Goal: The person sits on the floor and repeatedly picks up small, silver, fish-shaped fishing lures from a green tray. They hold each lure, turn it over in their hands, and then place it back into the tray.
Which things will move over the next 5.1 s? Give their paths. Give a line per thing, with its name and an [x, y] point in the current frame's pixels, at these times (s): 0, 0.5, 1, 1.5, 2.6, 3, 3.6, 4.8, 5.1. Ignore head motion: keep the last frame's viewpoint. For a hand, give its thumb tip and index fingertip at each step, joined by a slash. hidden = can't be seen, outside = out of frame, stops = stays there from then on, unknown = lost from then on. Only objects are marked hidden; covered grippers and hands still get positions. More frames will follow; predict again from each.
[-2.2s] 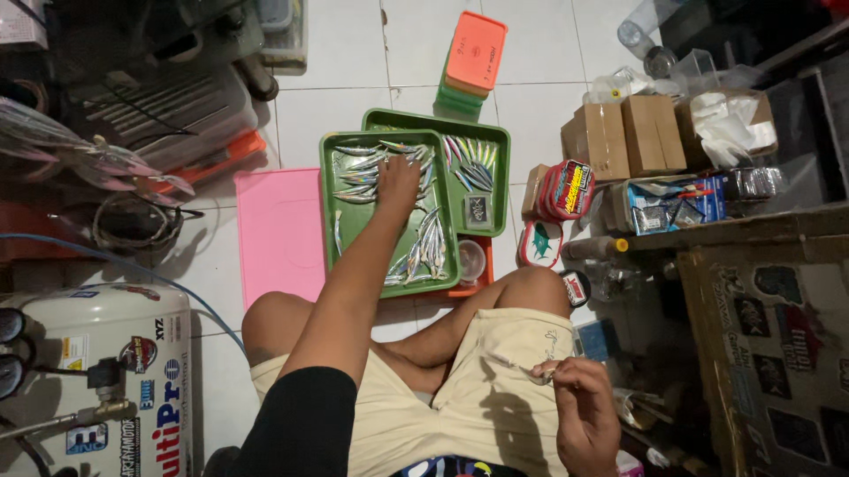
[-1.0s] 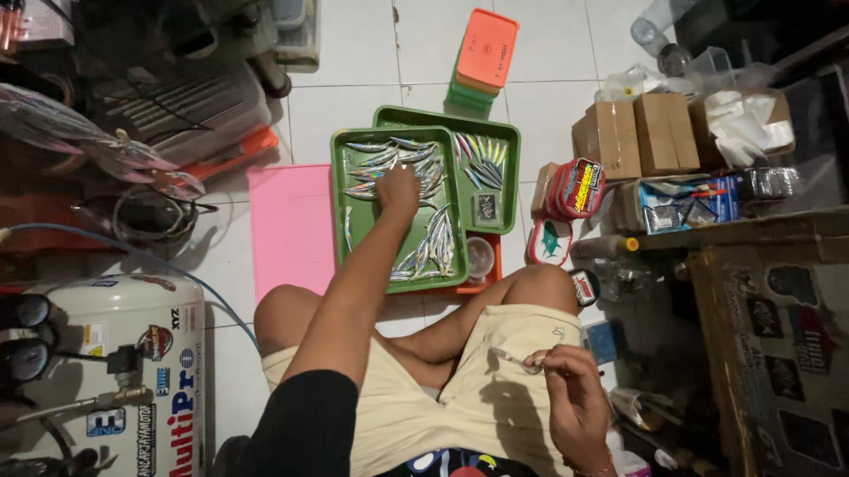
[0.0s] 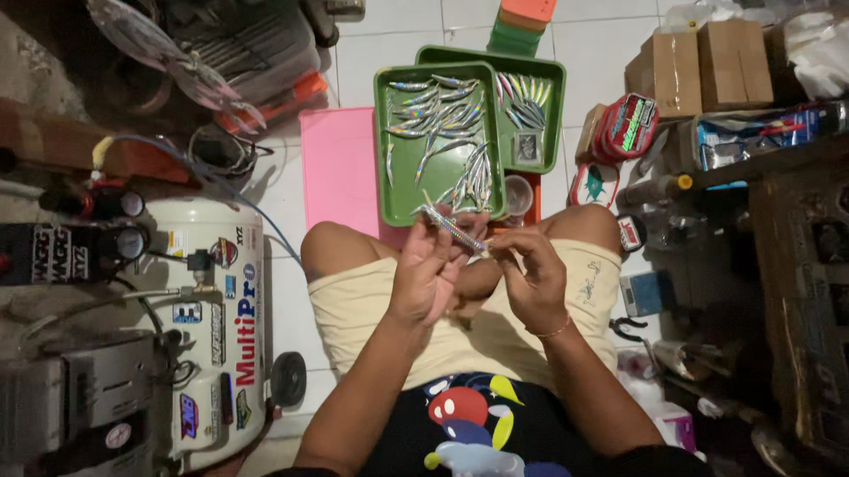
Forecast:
silver fish-shaped lure: [454, 231] [453, 248] [457, 254] [471, 242] [444, 218] [488, 229] [510, 258] [530, 266] [502, 261]
silver fish-shaped lure: [423, 164] [423, 164] [423, 164] [423, 164] [423, 164] [423, 164] [423, 164] [423, 168] [436, 207]
left hand: [449, 233]/[448, 207] [445, 251]/[445, 220] [468, 249]/[478, 253] [428, 231]/[428, 219] [442, 223]/[461, 219] [477, 242]/[485, 220] [502, 262]/[514, 250] [428, 178]/[419, 177] [436, 209]/[440, 191]
right hand: [499, 245]/[498, 242] [489, 272]/[494, 270] [479, 276]/[480, 268] [499, 263]/[496, 262] [605, 272]/[607, 265] [610, 248]/[610, 236] [527, 247]/[529, 241] [553, 272]/[555, 273] [520, 259]/[516, 260]

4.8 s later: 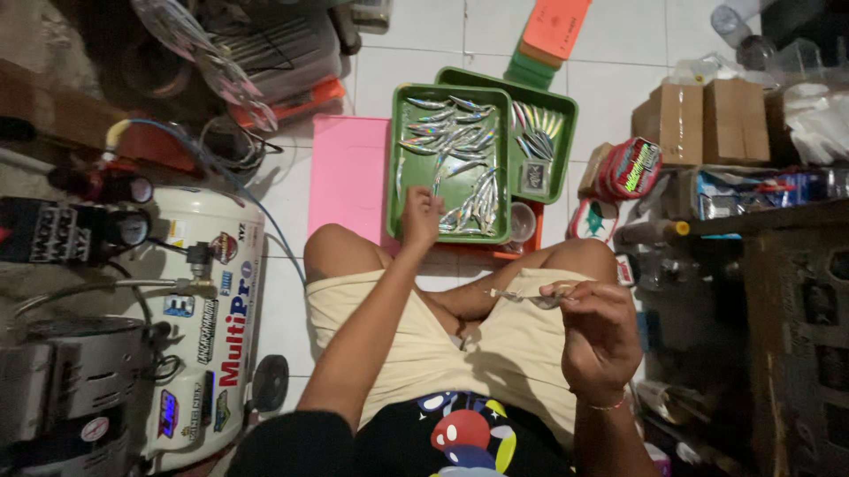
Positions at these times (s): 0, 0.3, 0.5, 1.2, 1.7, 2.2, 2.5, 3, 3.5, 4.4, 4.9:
silver fish-shaped lure: [544, 298] [517, 290] hidden hidden hidden hidden hidden hidden hidden hidden hidden
silver fish-shaped lure: [435, 186] [452, 230] [481, 269] [486, 278] [524, 275] [526, 280] [527, 281] [532, 292] [537, 304] [486, 311] [470, 298]
left hand: [438, 196]/[429, 193] [451, 230]/[455, 211] [485, 275]/[490, 249] [498, 296]/[503, 266] [507, 298]/[512, 262] [507, 301]/[512, 268] [508, 302]/[512, 269] [521, 313]/[522, 281] [534, 309]/[535, 286] [495, 306]/[491, 291] [487, 294]/[482, 276]
right hand: [565, 306]/[569, 309] [534, 290]/[531, 291] [519, 292]/[518, 296] [536, 305]/[544, 295] [615, 310]/[618, 302] [606, 311]/[605, 304] [604, 304]/[605, 297] [587, 305]/[593, 303] [563, 306]/[581, 292] [509, 285]/[514, 286] [495, 274]/[501, 268]

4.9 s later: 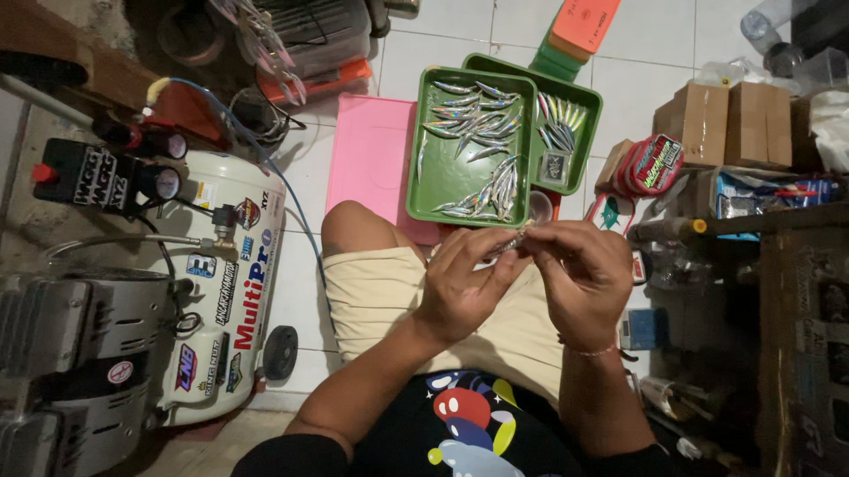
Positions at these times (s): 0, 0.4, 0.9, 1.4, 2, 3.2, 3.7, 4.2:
silver fish-shaped lure: [509, 242] [514, 237] [413, 172] [242, 23] [200, 1] hidden hidden hidden
left hand: [518, 252]/[515, 232] [518, 242]/[516, 231] [414, 154]/[412, 152] outside outside [248, 48]/[252, 47] [420, 184]/[417, 189] [461, 137]/[469, 118]
right hand: [523, 237]/[532, 228] [532, 232]/[535, 225] [508, 239]/[513, 219] [479, 302]/[473, 291] [498, 296]/[493, 285] [512, 283]/[512, 272] [567, 228]/[566, 217] [620, 263]/[629, 248]

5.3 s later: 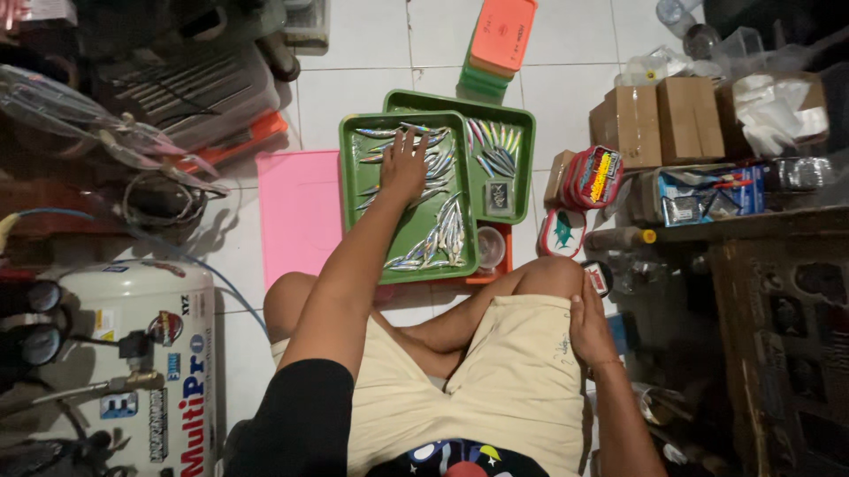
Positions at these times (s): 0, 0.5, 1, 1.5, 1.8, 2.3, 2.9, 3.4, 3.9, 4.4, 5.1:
silver fish-shaped lure: hidden hidden hidden hidden hidden hidden hidden hidden hidden [382, 224] [390, 280]
left hand: [425, 164]/[424, 138] [431, 162]/[429, 157] [419, 197]/[421, 197] [409, 237]/[405, 239] [381, 172]/[392, 152] [389, 168]/[389, 158] [415, 163]/[405, 162] [380, 189]/[374, 183] [381, 212]/[377, 193] [385, 232]/[379, 224] [402, 275]/[393, 274]
right hand: [575, 294]/[585, 270] [573, 291]/[583, 266] [575, 294]/[584, 271] [574, 298]/[587, 273] [576, 293]/[587, 270] [575, 292]/[586, 267] [575, 293]/[587, 268] [574, 290]/[586, 266] [575, 295]/[588, 269] [565, 343]/[582, 323] [569, 347]/[573, 341]

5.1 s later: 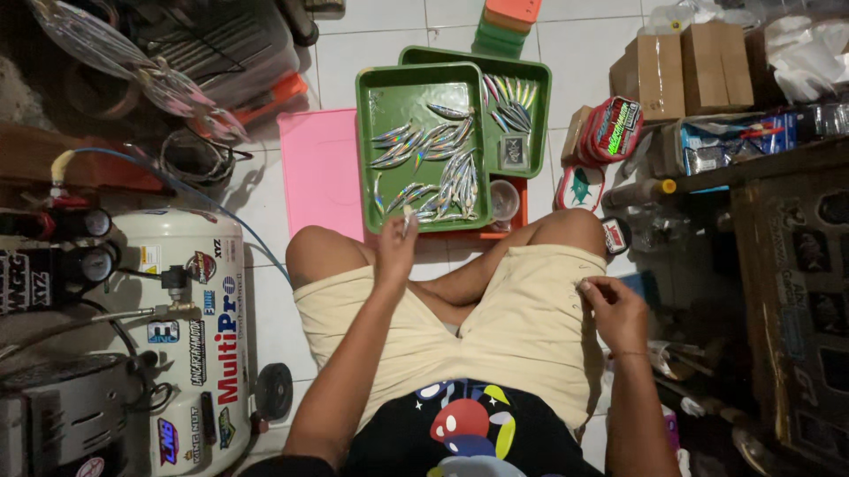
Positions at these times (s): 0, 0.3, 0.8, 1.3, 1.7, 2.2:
silver fish-shaped lure: [406, 223] [422, 253] [452, 267] [461, 273] [501, 281] [497, 281]
left hand: [416, 216]/[409, 219] [421, 250]/[425, 246] [452, 262]/[451, 251] [463, 265]/[462, 256] [505, 285]/[502, 270] [498, 285]/[498, 269]
right hand: [582, 288]/[586, 282] [586, 286]/[587, 278] [587, 283]/[592, 274] [593, 280]/[598, 271] [562, 276]/[565, 269] [517, 274]/[518, 268]

